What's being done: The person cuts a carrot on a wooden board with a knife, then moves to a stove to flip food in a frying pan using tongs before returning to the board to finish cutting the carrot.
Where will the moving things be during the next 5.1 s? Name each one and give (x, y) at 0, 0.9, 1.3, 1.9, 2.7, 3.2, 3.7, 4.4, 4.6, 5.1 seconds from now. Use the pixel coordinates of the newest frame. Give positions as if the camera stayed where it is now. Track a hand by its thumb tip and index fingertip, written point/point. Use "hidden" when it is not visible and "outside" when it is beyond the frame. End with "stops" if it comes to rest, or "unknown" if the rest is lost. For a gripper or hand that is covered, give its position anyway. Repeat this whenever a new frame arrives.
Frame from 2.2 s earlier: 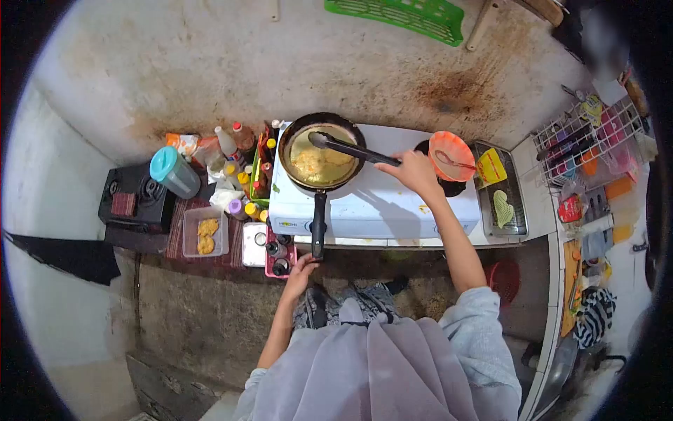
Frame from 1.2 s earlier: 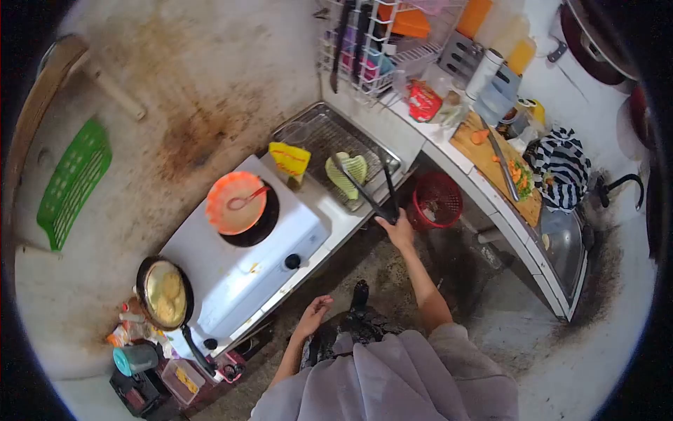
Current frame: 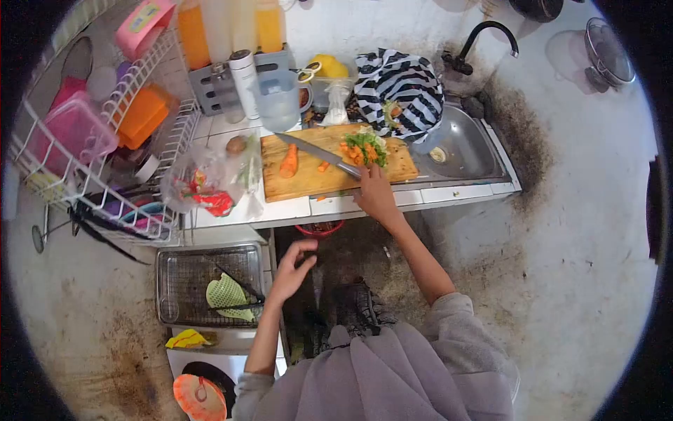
long steel knife: (324, 155) (338, 159) (334, 163) (325, 156) (329, 154) (324, 154) (320, 155) (341, 164) (339, 163) (328, 155)
left hand: (314, 259)/(314, 247) (328, 170)/(319, 166) stops
right hand: (357, 190)/(360, 169) (365, 193)/(357, 169) (360, 198)/(353, 174) (346, 183)/(338, 158) (351, 182)/(343, 159) (344, 179)/(334, 155) (339, 178)/(327, 154) (363, 197)/(356, 173) (364, 192)/(355, 169) (349, 183)/(339, 159)

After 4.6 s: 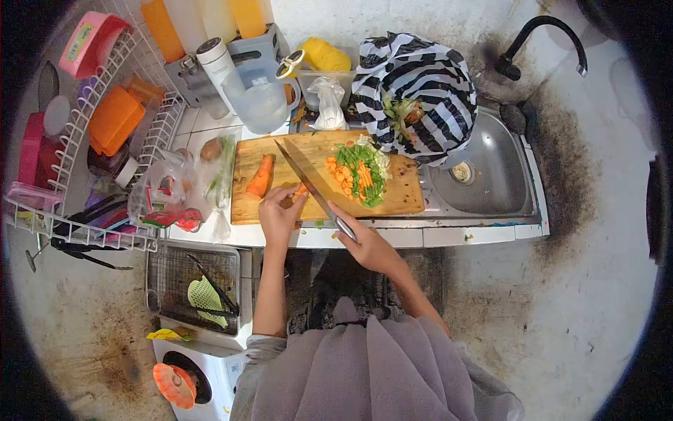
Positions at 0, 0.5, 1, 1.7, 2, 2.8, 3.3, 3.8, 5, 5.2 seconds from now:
long steel knife: (314, 193) (302, 180) (311, 186) (300, 180) (302, 180) (302, 184) (296, 179) (303, 181) (300, 183) (312, 195)
right hand: (340, 235)/(334, 203) (323, 220)/(314, 188) (332, 231)/(328, 198) (323, 222)/(314, 189) (324, 221)/(317, 188) (327, 227)/(321, 193) (320, 218)/(310, 185) (327, 221)/(321, 186) (324, 224)/(313, 189) (340, 246)/(330, 212)

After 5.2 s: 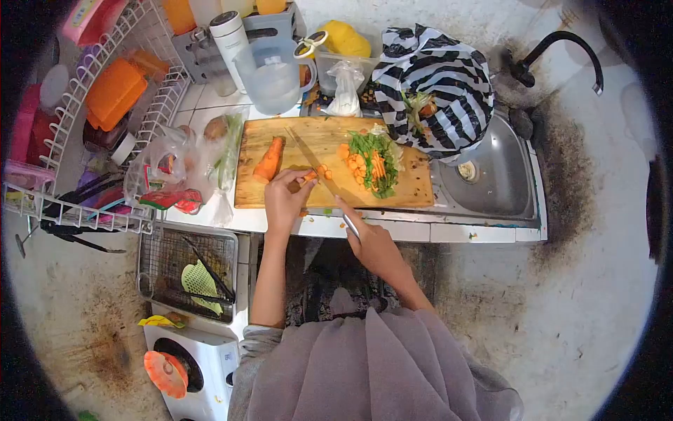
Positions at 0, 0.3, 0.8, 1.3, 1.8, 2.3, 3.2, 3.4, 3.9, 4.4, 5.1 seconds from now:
long steel knife: (324, 182) (357, 178) (327, 186) (319, 179) (309, 168) (321, 179) (313, 170) (312, 171) (328, 182) (314, 170) (323, 175)
right hand: (350, 236)/(342, 201) (369, 226)/(370, 190) (353, 239)/(351, 207) (350, 233)/(338, 201) (333, 211)/(325, 179) (343, 229)/(337, 195) (334, 216)/(327, 181) (339, 219)/(331, 185) (348, 225)/(348, 189) (335, 213)/(328, 178) (342, 218)/(340, 182)

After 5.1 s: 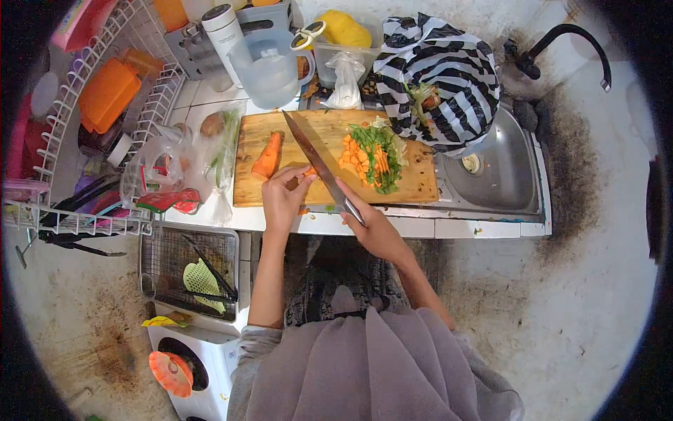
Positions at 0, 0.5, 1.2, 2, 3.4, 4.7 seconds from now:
long steel knife: (324, 172) (310, 163) (321, 168) (309, 160) (360, 150) (338, 178)
small carrot piece: (310, 172) (309, 173) (309, 171) (309, 172) (332, 173) (325, 173)
left hand: (313, 177)/(306, 168) (311, 177)/(306, 168) (312, 176)/(305, 168) (311, 178)/(306, 169) (345, 186)/(349, 166) (326, 178)/(320, 168)
right hand: (344, 216)/(342, 178) (332, 209)/(324, 172) (340, 213)/(338, 174) (334, 206)/(324, 172) (366, 199)/(372, 166) (359, 228)/(360, 192)

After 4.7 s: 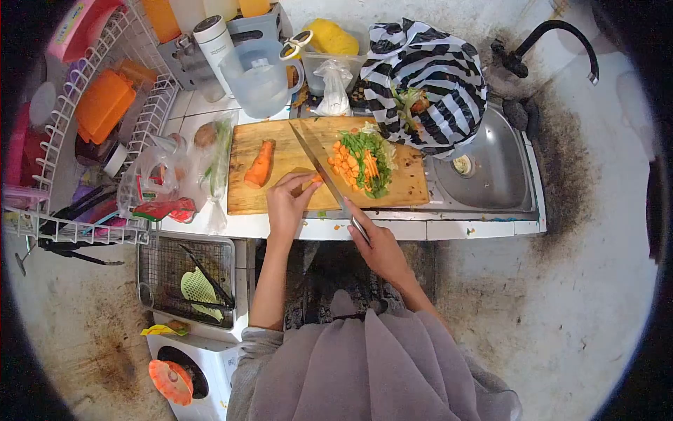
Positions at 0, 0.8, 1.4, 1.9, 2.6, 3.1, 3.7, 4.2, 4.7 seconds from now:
long steel knife: (328, 184) (324, 179) (324, 174) (322, 169) (315, 171) (329, 179) (316, 165) (320, 172) (327, 172)
right hand: (350, 232)/(350, 197) (348, 227)/(346, 194) (343, 215)/(343, 184) (342, 210)/(339, 178) (333, 209)/(328, 178) (348, 222)/(347, 195) (337, 204)/(334, 174) (337, 211)/(336, 177) (343, 215)/(344, 182)

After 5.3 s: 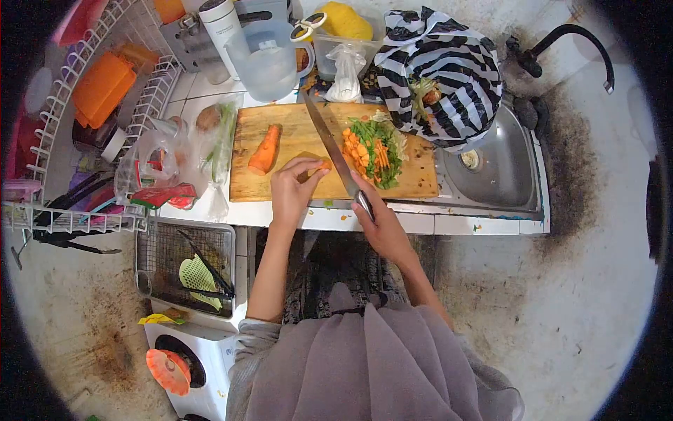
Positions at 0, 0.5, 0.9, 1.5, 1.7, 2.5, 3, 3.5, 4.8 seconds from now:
long steel knife: (336, 158) (330, 161) (324, 154) (319, 147) (321, 151) (336, 166) (320, 149) (335, 153) (322, 144)
right hand: (354, 207)/(354, 175) (350, 210)/(351, 176) (343, 199)/(341, 166) (338, 186)/(334, 156) (339, 193)/(335, 162) (355, 205)/(352, 172) (336, 189)/(333, 158) (350, 197)/(352, 163) (338, 192)/(337, 157)

